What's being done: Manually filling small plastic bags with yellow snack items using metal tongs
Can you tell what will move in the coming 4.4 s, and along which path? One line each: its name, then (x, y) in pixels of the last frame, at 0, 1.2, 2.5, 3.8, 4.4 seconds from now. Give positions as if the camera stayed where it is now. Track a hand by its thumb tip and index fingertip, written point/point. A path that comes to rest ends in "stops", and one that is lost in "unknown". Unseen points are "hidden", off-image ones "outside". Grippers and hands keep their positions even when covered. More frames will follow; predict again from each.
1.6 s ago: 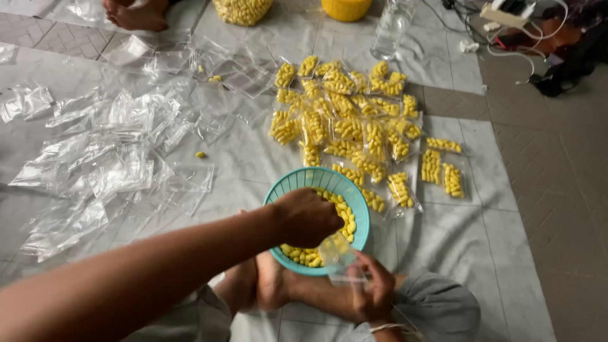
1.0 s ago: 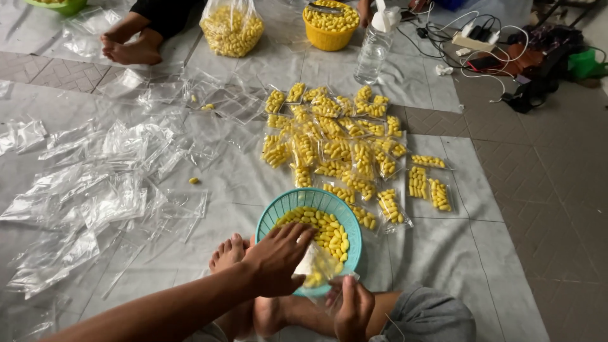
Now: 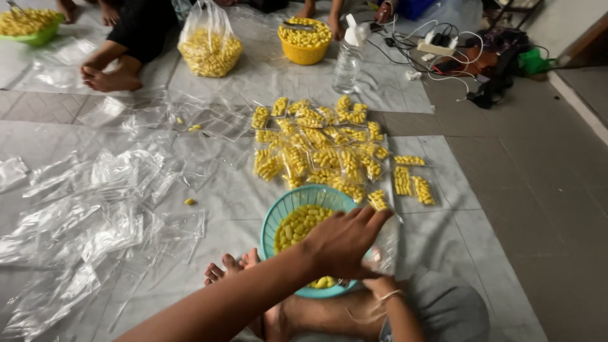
teal plastic basket: (313, 240) (336, 286) stops
small clear plastic bag: (378, 252) outside (353, 290) (342, 280) (340, 283)
left hand: (382, 282)/(390, 211) outside/(352, 329) (364, 310)/(364, 274) (356, 304)/(341, 243) (364, 315)/(343, 247)
right hand: (361, 261)/(370, 258) (375, 274)/(383, 251) (404, 264)/(373, 236) (336, 273)/(345, 280) (346, 277)/(344, 275)

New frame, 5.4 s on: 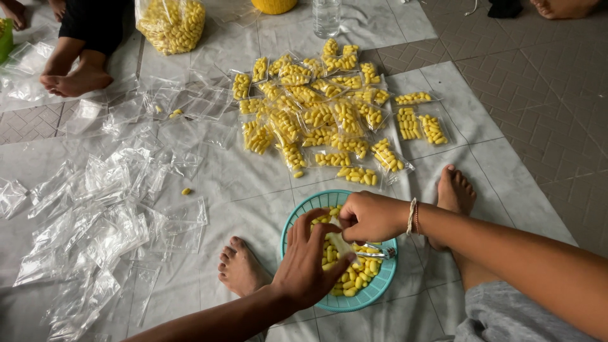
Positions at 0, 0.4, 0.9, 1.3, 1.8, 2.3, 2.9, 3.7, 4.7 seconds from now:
small clear plastic bag: (340, 243) (346, 253) (328, 237) (332, 235) (330, 227) (357, 243) (330, 265) (333, 267) (319, 270)
metal tongs: (371, 252) (371, 252) (371, 252) (371, 252) (371, 252) (371, 252) (371, 252) (356, 246) (341, 237)
left hand: (355, 256)/(338, 230) (335, 243)/(329, 261) (325, 237)/(336, 254) (333, 225)/(338, 243) (335, 224)/(333, 242) (344, 231)/(341, 257) (353, 269)/(325, 227) (359, 278)/(333, 238) (342, 276)/(322, 246)
right hand: (347, 236)/(355, 242) (344, 245)/(357, 248) (339, 236)/(353, 239) (330, 234)/(349, 234) (335, 224)/(352, 225) (352, 218)/(366, 218) (338, 249)/(345, 249) (374, 266)/(368, 262) (375, 231)/(383, 208)

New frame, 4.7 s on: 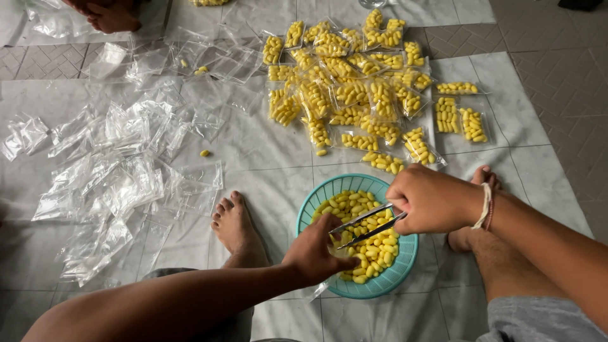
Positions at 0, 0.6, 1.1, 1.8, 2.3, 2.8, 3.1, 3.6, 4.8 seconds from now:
small clear plastic bag: (335, 255) (346, 258) (350, 259) (349, 290) (352, 263) (344, 230) (344, 229) (350, 238) (341, 236)
metal tongs: (366, 225) (371, 236) (374, 238) (366, 226) (362, 218) (359, 207) (396, 187) (381, 227) (380, 207)
left hand: (360, 264)/(341, 230) (364, 274)/(351, 236) (376, 273)/(357, 239) (394, 258)/(381, 220) (376, 246)/(347, 206) (356, 249)/(347, 220) (353, 250)/(342, 216) (359, 258)/(359, 220) (341, 259)/(349, 213)
right hand: (403, 224)/(419, 202) (397, 241)/(417, 219) (361, 205)/(364, 205) (334, 215)/(340, 198) (347, 225)/(340, 218) (355, 189)/(358, 192) (396, 173)/(396, 171) (410, 217)/(396, 221) (397, 212)/(406, 205)

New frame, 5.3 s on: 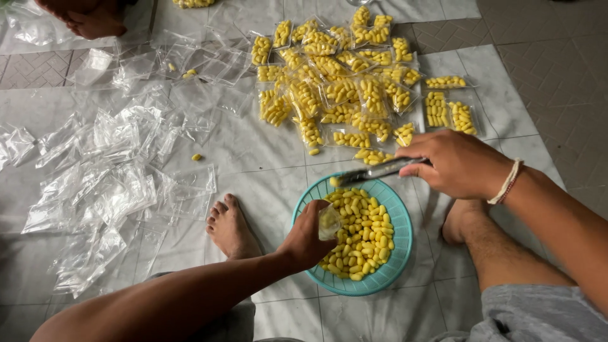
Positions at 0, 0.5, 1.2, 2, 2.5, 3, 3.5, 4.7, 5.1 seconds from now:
small clear plastic bag: (329, 223) (338, 234) (336, 229) (335, 230) (335, 230) (334, 231) (335, 229) (331, 225) (339, 232)
metal tongs: (380, 171) (358, 215) (383, 184) (381, 196) (380, 189) (376, 205) (391, 184) (388, 169) (371, 213)
yellow snack piece: hidden hidden hidden hidden (335, 202) (338, 226) hidden hidden hidden
left hand: (333, 242)/(327, 208) (351, 250)/(338, 218) (348, 247)/(336, 219) (347, 250)/(334, 219) (346, 248)/(335, 219) (347, 247)/(336, 217) (346, 249)/(335, 220) (342, 243)/(332, 214) (349, 251)/(340, 217)
right hand: (402, 175)/(395, 157) (376, 214)/(386, 207) (400, 187)/(410, 178) (398, 198)/(408, 193) (398, 194)/(389, 176) (396, 208)/(384, 192) (405, 191)/(407, 183) (404, 174)/(396, 158) (387, 213)/(381, 199)

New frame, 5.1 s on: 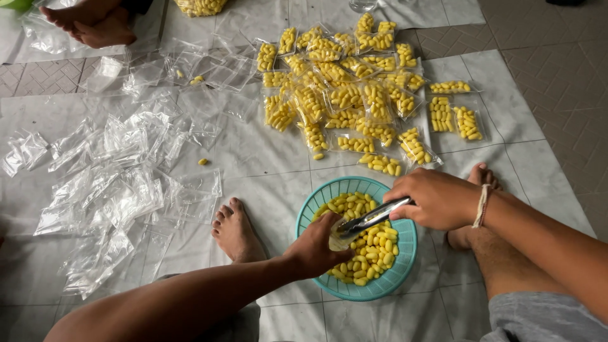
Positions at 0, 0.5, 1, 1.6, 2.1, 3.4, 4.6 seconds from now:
metal tongs: (374, 217) (350, 236) (392, 164) (386, 209) (387, 199) (358, 229) (388, 199)
right hand: (390, 217)/(385, 202) (361, 245)/(368, 234) (405, 174)/(402, 154) (400, 217)/(405, 209) (400, 207)/(409, 199) (372, 236)/(379, 223) (400, 206)/(412, 202)

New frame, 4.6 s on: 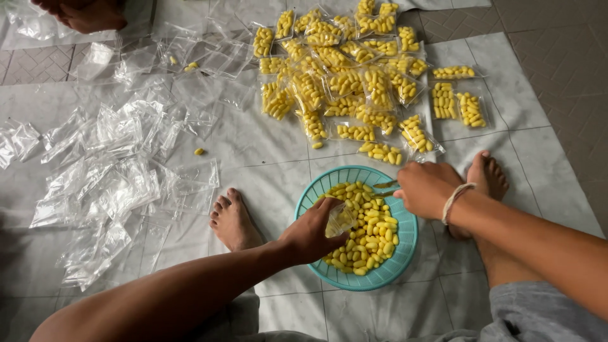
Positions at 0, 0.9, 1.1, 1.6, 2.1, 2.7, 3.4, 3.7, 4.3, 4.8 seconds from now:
small clear plastic bag: (339, 220) (337, 217) (336, 217) (335, 219) (344, 231) (349, 229) (341, 223) (342, 223) (342, 221) (337, 215)
metal tongs: (388, 188) (394, 154) (399, 155) (379, 196) (360, 223) (358, 227) (403, 181) (384, 187) (377, 189) (396, 159)
yellow snack piece: hidden (349, 159) (346, 163) (337, 211) hidden hidden hidden hidden hidden hidden
left hand: (347, 237)/(342, 206) (344, 234)/(337, 203) (343, 233)/(335, 202) (345, 233)/(337, 202) (356, 244)/(348, 213) (357, 246)/(354, 215) (349, 239)/(342, 206) (346, 239)/(342, 209) (346, 238)/(343, 206) (343, 231)/(337, 198)
right hand: (400, 196)/(412, 191) (405, 159)/(408, 145) (415, 161)/(411, 147) (393, 198)/(387, 186) (368, 222)/(379, 216) (361, 237)/(365, 206) (413, 188)/(415, 173) (394, 196)/(398, 185) (389, 194)/(393, 185) (413, 166)/(399, 146)

